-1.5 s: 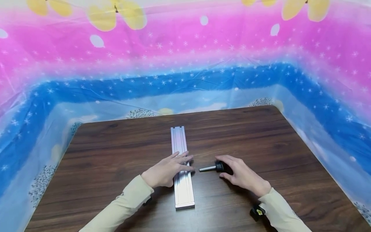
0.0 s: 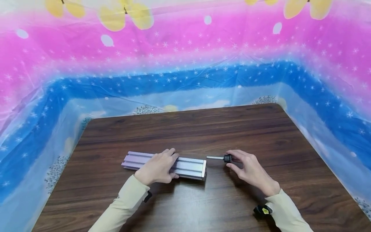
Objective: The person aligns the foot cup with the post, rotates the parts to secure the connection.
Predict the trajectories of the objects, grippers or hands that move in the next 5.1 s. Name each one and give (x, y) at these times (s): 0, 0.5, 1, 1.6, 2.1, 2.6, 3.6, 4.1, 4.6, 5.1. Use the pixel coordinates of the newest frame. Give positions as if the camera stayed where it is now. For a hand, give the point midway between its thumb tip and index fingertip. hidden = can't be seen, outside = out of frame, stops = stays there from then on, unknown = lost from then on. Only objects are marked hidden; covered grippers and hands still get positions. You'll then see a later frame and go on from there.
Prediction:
silver aluminum extrusion post: (165, 166) (159, 168) (156, 168) (155, 168) (154, 169) (154, 170) stops
black foot cup with threaded stem: (224, 159) (223, 157) (218, 160) (216, 157) (215, 158) (215, 160) stops
left hand: (176, 163) (172, 165) (169, 164) (169, 164) (167, 165) stops
right hand: (221, 156) (221, 155) (216, 157) (214, 154) (213, 155) (212, 155) (216, 158) (215, 153) (213, 159) (213, 158)

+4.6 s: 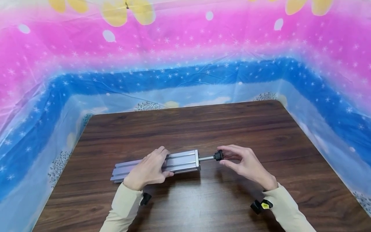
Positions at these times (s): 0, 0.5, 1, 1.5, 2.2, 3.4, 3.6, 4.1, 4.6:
left hand: (169, 163) (170, 163) (183, 162) (183, 162) (182, 162) (180, 161) (180, 161) (180, 163) (180, 165)

